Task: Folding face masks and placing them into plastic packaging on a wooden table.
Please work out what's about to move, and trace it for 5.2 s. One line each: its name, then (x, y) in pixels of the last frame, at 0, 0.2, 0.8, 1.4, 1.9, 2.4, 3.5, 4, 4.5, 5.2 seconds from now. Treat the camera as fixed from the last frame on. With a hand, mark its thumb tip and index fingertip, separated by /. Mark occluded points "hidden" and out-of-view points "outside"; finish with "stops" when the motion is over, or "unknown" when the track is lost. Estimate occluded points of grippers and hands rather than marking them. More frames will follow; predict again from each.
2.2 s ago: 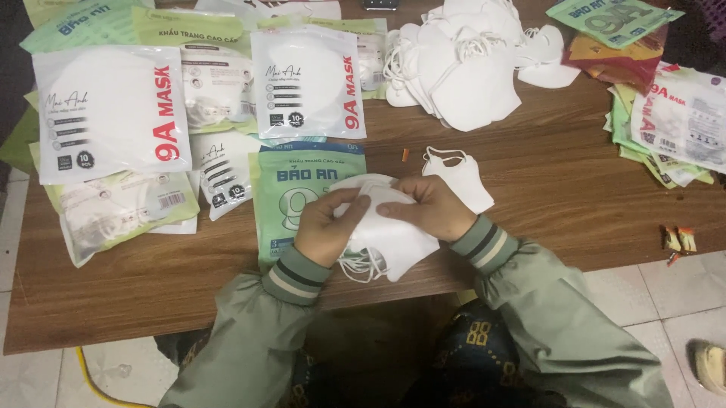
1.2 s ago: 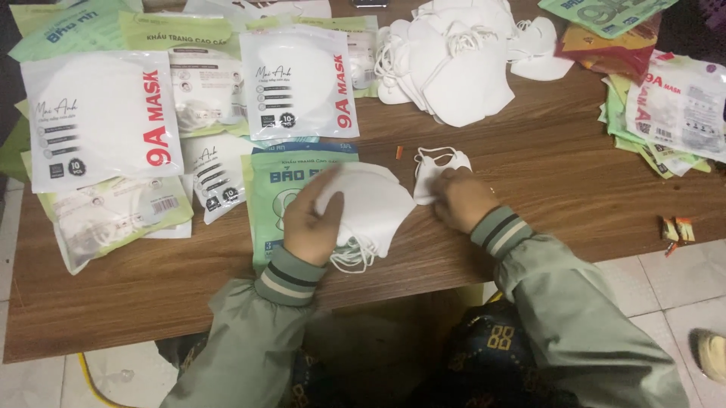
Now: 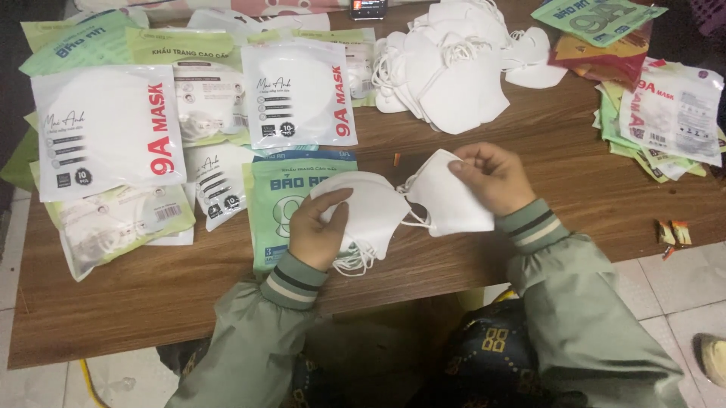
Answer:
stack of white folded face masks: (363, 218) (365, 218) (362, 221) (368, 230) (366, 230) (368, 229) (363, 221) (170, 180) (164, 183) (133, 182)
single white face mask: (449, 197) (447, 213) (441, 244) (377, 230) hidden hidden hidden hidden hidden hidden
green Bao An 9A mask packet: (288, 199) (288, 199) (288, 199) (288, 199) (288, 199) (288, 199) (288, 199) (296, 213) (286, 216) (242, 85)
left hand: (342, 201)/(349, 189) (346, 199)/(350, 189) (352, 200)/(352, 192) (354, 205)/(355, 200) (352, 203)/(352, 199) (355, 201)/(359, 199) (351, 198)/(348, 193) (103, 171)/(148, 195) (109, 179)/(146, 157) (77, 166)/(98, 165)
right hand: (451, 164)/(450, 153) (440, 182)/(435, 171) (414, 197)/(411, 183) (380, 206)/(383, 189) (382, 200)/(385, 196) (383, 199)/(385, 192) (389, 188)/(389, 179) (329, 195)/(366, 182) (306, 196)/(323, 200) (281, 53)/(298, 49)

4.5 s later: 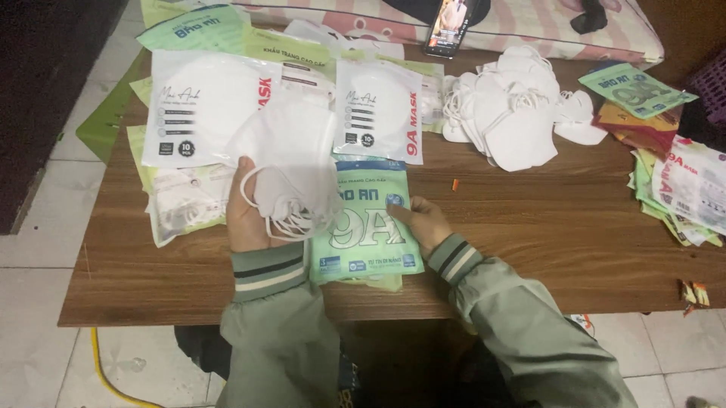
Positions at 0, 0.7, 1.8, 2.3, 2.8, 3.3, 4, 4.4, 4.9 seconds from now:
stack of white folded face masks: (289, 170) (276, 164) (250, 173) (211, 173) (220, 166) (351, 211) (409, 222) (403, 221) (400, 219)
green Bao An 9A mask packet: (365, 220) (340, 97) (354, 112) stops
yellow-green mask packet: (380, 282) (380, 282) (331, 249) (360, 222) (308, 68) (311, 79) stops
left hand: (247, 158)/(279, 144) (235, 141)/(250, 144) (207, 167)/(231, 139) (161, 172)/(193, 147) (164, 162)/(191, 133) (322, 182)/(318, 180) (377, 204)/(378, 193) (367, 191)/(365, 198) (362, 199)/(359, 193)
right hand: (377, 205)/(390, 212) (383, 74)/(389, 73) (366, 227)/(372, 222) (407, 176)/(407, 178) (366, 28)/(369, 20) (401, 196)/(397, 165) (423, 239)/(411, 219) (405, 240)/(402, 212) (402, 236)/(400, 212)

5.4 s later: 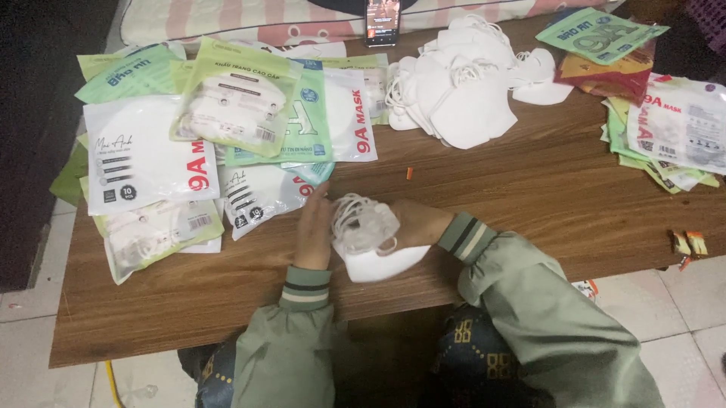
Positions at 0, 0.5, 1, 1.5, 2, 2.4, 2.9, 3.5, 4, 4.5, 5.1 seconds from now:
stack of white folded face masks: (372, 236) (383, 253) (357, 233) stops
left hand: (325, 196)/(324, 183) (379, 226)/(372, 216) (333, 206)/(348, 204) (335, 206)/(351, 203) (337, 204)/(357, 202) (335, 200)/(360, 200) (336, 204)/(360, 202) (340, 199)/(363, 201) (333, 200)/(358, 204) (333, 203)/(353, 199) (338, 199)/(362, 197)
right hand: (374, 252)/(367, 234) (372, 234)/(373, 219) (384, 201)/(369, 178) (378, 213)/(367, 182) (377, 214)/(363, 181) (379, 211)/(364, 176) (372, 223)/(367, 207) (373, 223)/(366, 208) (374, 224)/(366, 207) (362, 219)/(361, 176) (364, 214)/(356, 212)

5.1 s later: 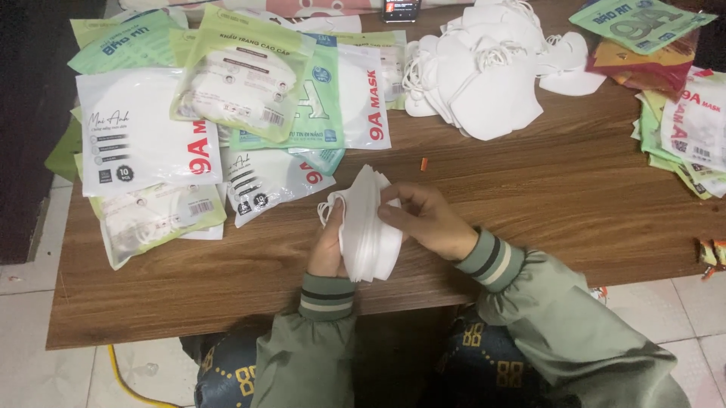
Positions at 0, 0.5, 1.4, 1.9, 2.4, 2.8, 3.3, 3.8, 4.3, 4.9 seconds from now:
left hand: (352, 192)/(377, 189) (351, 192)/(376, 193) (346, 192)/(370, 187) (346, 195)/(368, 191) (343, 197)/(365, 196) (344, 195)/(368, 190) (346, 190)/(371, 190) (342, 191)/(367, 190) (344, 197)/(365, 192) (339, 200)/(360, 193)
right hand: (378, 209)/(369, 205) (380, 210)/(369, 206) (377, 211)/(369, 168) (376, 208)/(365, 197) (377, 216)/(365, 197) (378, 219)/(368, 191) (382, 212)/(370, 201) (377, 217)/(366, 202) (380, 209)/(369, 199) (380, 206)/(369, 194)

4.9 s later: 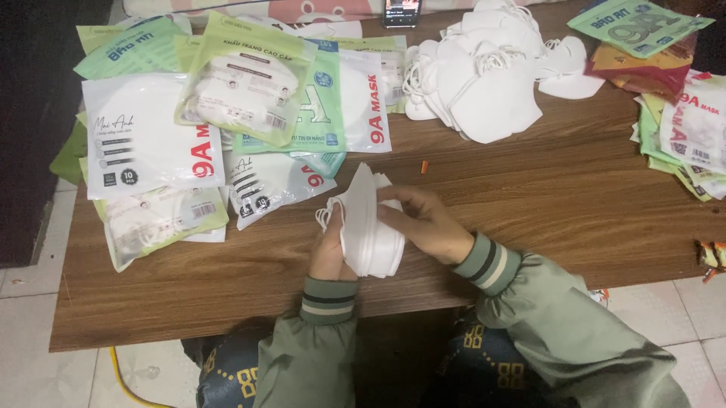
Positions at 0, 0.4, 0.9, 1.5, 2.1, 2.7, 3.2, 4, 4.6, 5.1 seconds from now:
left hand: (339, 202)/(360, 196) (339, 205)/(359, 200) (338, 206)/(357, 201) (336, 208)/(352, 201) (337, 207)/(354, 199) (336, 206)/(352, 197) (338, 205)/(358, 195) (335, 211)/(351, 205) (338, 207)/(351, 202) (326, 205)/(313, 191)
right hand: (379, 208)/(368, 196) (378, 212)/(366, 198) (381, 215)/(375, 162) (376, 218)/(371, 205) (375, 213)/(367, 210) (377, 217)/(366, 212) (376, 209)/(366, 177) (375, 213)/(365, 190) (385, 199)/(382, 163) (392, 225)/(384, 206)

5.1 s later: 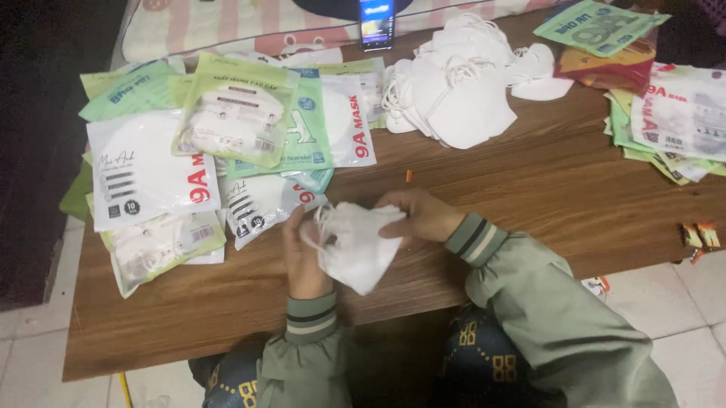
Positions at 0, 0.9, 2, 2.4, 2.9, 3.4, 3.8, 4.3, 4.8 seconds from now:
stack of white folded face masks: (358, 244) (365, 227) (358, 225) (362, 223) (295, 221) (426, 182) (488, 170) (475, 176) (472, 180)
empty white 9A mask bag: (684, 110) (684, 110) (683, 115) (672, 127) (427, 221) (419, 234) (380, 228) (372, 227) (360, 229)
left hand: (314, 219)/(304, 207) (350, 247)/(349, 236) (368, 250)/(366, 244) (368, 250)/(364, 246) (331, 244)/(308, 231) (425, 273)/(404, 236) (343, 271)/(347, 257) (468, 245)/(426, 204) (398, 248)/(394, 240)
right hand: (380, 233)/(371, 217) (406, 214)/(399, 208) (631, 154)/(627, 152) (635, 140)/(633, 128) (394, 187)/(392, 183) (427, 182)/(436, 163) (489, 159)/(495, 141) (478, 168)/(483, 151) (474, 169)/(479, 152)

